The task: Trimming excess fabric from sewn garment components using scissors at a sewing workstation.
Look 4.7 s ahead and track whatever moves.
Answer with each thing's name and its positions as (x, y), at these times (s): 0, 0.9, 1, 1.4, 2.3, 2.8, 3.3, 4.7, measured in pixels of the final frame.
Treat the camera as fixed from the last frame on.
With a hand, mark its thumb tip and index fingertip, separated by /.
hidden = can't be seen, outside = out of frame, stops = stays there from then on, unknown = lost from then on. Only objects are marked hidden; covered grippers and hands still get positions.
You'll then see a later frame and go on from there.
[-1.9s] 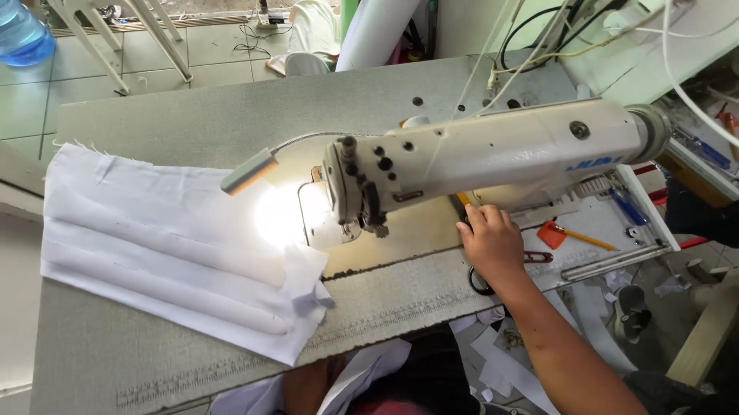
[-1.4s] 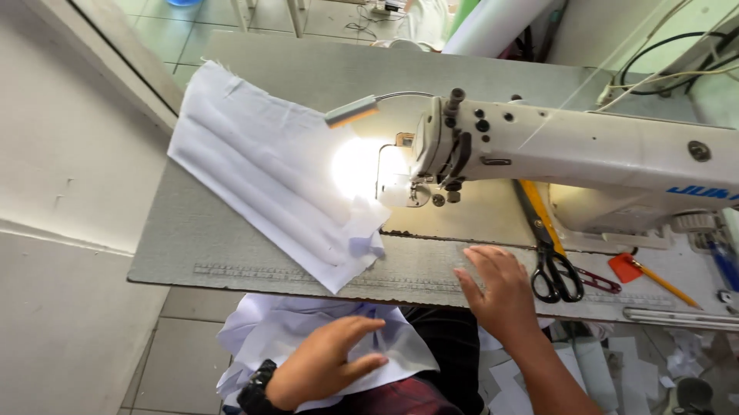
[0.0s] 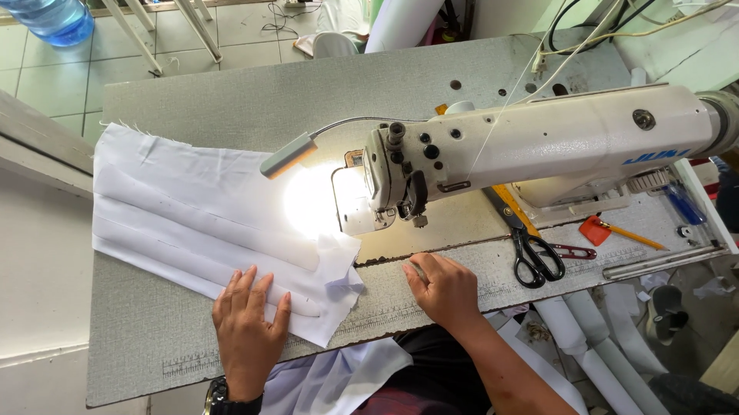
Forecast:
large black tailor's scissors: (522, 236) (522, 236) (522, 236) (522, 236) (527, 229) (528, 256) (425, 353) (388, 329)
white fabric piece with rounded stitched band: (208, 248) (219, 261) (219, 265) (218, 257) (232, 253) (217, 237) (218, 229) (224, 245)
left hand: (286, 299)/(272, 277) (298, 305)/(281, 285) (293, 299)/(274, 277) (304, 294)/(271, 254) (303, 277)/(256, 236) (263, 221)/(226, 184) (259, 215)/(220, 179) (267, 229)/(229, 191)
right hand: (409, 268)/(415, 268) (381, 288)/(384, 281) (370, 298)/(369, 290) (360, 289)/(364, 263) (537, 259)/(541, 226) (536, 300)/(535, 251) (459, 408)/(440, 361) (417, 379)/(403, 335)

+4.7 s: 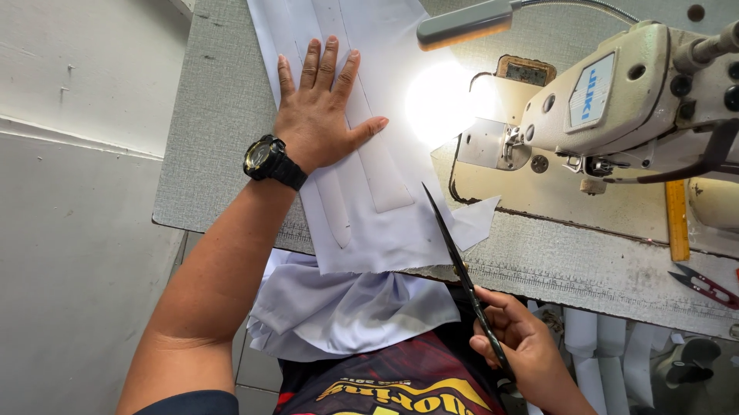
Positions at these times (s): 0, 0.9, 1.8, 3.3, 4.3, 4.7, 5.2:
large black tailor's scissors: (465, 280) (452, 261) (444, 249) (411, 198) (383, 127) (373, 101) (368, 74)
white fabric piece with rounded stitched band: (318, 115) (320, 125) (336, 150) (325, 164) stops
left hand: (384, 118)/(354, 52) (389, 147)/(362, 80) (383, 171)/(374, 116) (376, 188)/(369, 139) stops
right hand: (475, 340)/(474, 291) (462, 323)/(464, 275) (449, 308)/(451, 262) (412, 251)/(422, 214) (381, 175)/(396, 150) (369, 144)/(389, 125) (363, 114)/(384, 97)

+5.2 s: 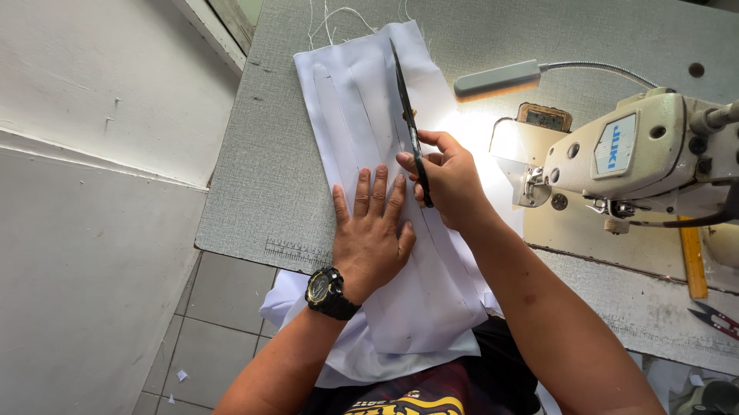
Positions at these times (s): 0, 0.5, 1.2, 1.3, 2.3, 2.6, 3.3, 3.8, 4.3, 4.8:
large black tailor's scissors: (411, 122) (408, 102) (524, 304) (526, 310) (511, 324) (491, 354) (465, 322) (458, 312) (452, 301) (449, 295)
white fabric piece with rounded stitched band: (367, 202) (366, 202) (369, 187) (369, 187) (364, 129) (361, 131) (360, 137) (362, 146) (364, 149) (366, 159)
left hand: (407, 225)/(403, 178) (406, 225)/(401, 178) (453, 159)/(456, 177) (446, 155)/(445, 169) (398, 182)/(378, 118) (400, 190)/(375, 121) (402, 195)/(375, 126) (399, 192)/(375, 131) (386, 195)/(369, 155) (388, 211)/(376, 174)
right hand: (401, 155)/(416, 139) (396, 134)/(413, 114) (513, 373)/(537, 318) (513, 378)/(537, 326) (518, 396)/(523, 334) outside/(507, 373) (477, 388)/(474, 336) (469, 377)/(467, 326) (460, 363)/(460, 315) (458, 358)/(459, 309)

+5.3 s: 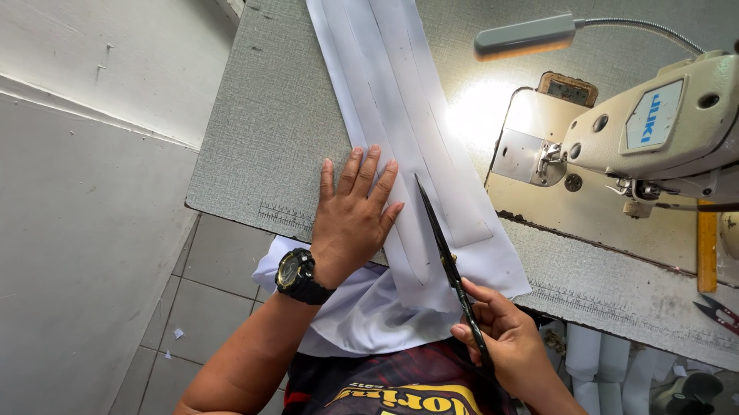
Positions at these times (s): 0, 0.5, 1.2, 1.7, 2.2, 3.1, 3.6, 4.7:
large black tailor's scissors: (451, 266) (448, 257) (433, 217) (424, 189) (415, 163) (402, 116) (392, 93) (372, 59)
white fabric piece with rounded stitched band: (378, 133) (380, 143) (382, 152) (383, 150) (382, 149) (382, 148) (382, 152) (375, 164)
left hand: (402, 204)/(395, 164) (411, 224)/(398, 179) (415, 234)/(402, 189) (415, 237)/(402, 189) (416, 237)/(403, 190) (416, 237)/(403, 190) (436, 261)/(434, 217) (428, 266)/(423, 218)
right hand: (455, 328)/(460, 279) (453, 319)/(459, 270) (435, 275)/(441, 233) (423, 247)/(433, 209) (413, 217)/(424, 182) (395, 163)/(407, 135) (386, 134)/(399, 112) (362, 98)/(376, 74)

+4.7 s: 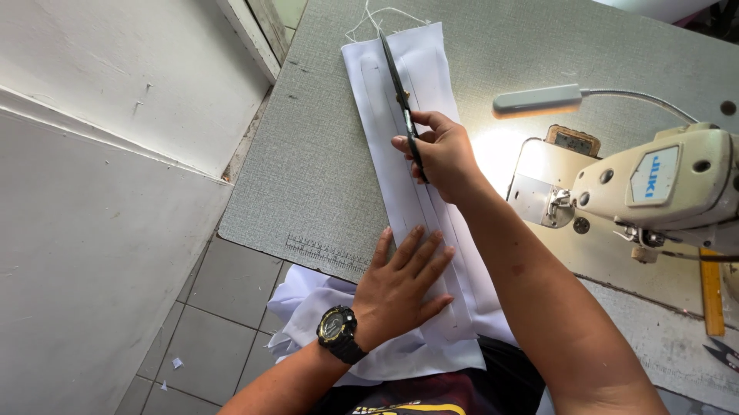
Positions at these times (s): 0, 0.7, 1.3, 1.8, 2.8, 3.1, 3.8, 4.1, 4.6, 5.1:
large black tailor's scissors: (404, 104) (488, 221) (486, 182) (497, 162) (499, 163) (452, 162) (431, 123) (508, 231) (506, 357) (482, 327)
white fabric piece with rounded stitched band: (404, 196) (364, 176) (351, 202) (349, 194) (355, 187) (349, 201) (349, 185) (364, 206) (356, 208) (356, 234)
white fabric strip with squared stitched panel: hidden (456, 156) (467, 146) (481, 143) (508, 125) (506, 142) stops
left hand: (453, 294)/(449, 247) (392, 226)/(378, 194) (380, 256)/(365, 211) (395, 284)/(401, 272) (362, 220)/(354, 185) (367, 217)/(350, 185) (368, 200)/(341, 163) (393, 234)/(388, 176) (411, 255)/(391, 194) (427, 278)/(393, 218)
right hand: (395, 137)/(406, 116) (484, 278)/(499, 234) (497, 232)/(500, 191) (493, 220)/(506, 178) (504, 209)/(512, 166) (456, 199)/(462, 172) (428, 164)/(440, 143) (513, 289)/(518, 248) outside/(514, 374) (462, 388)/(471, 350)

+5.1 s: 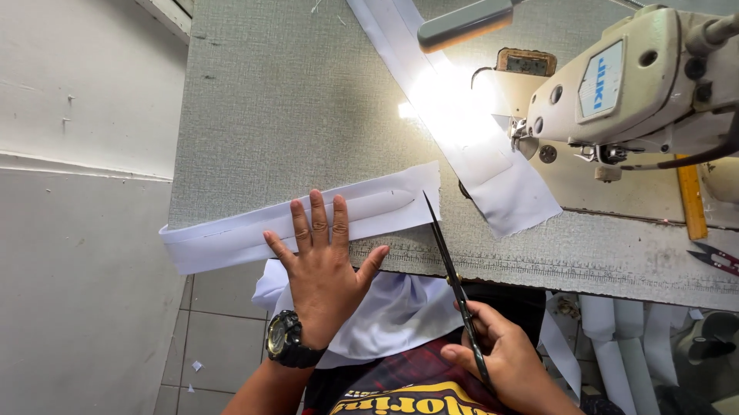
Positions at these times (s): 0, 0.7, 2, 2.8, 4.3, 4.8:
large black tailor's scissors: (456, 286) (457, 280) (499, 279) (498, 291) (510, 314) (507, 313)
white fabric piece with rounded stitched band: (303, 221) (300, 229) (293, 158) (282, 121) (337, 115) (336, 90)
left hand: (388, 250)/(338, 196) (389, 255)/(340, 202) (329, 194)/(302, 151) (315, 213)/(292, 146) (398, 198)/(363, 127) (395, 201)/(366, 140)
right hand: (443, 350)/(449, 311) (444, 339)/(448, 311) (490, 342)/(509, 302) (498, 355)/(515, 321) (522, 383)/(522, 338) (513, 380)/(518, 342)

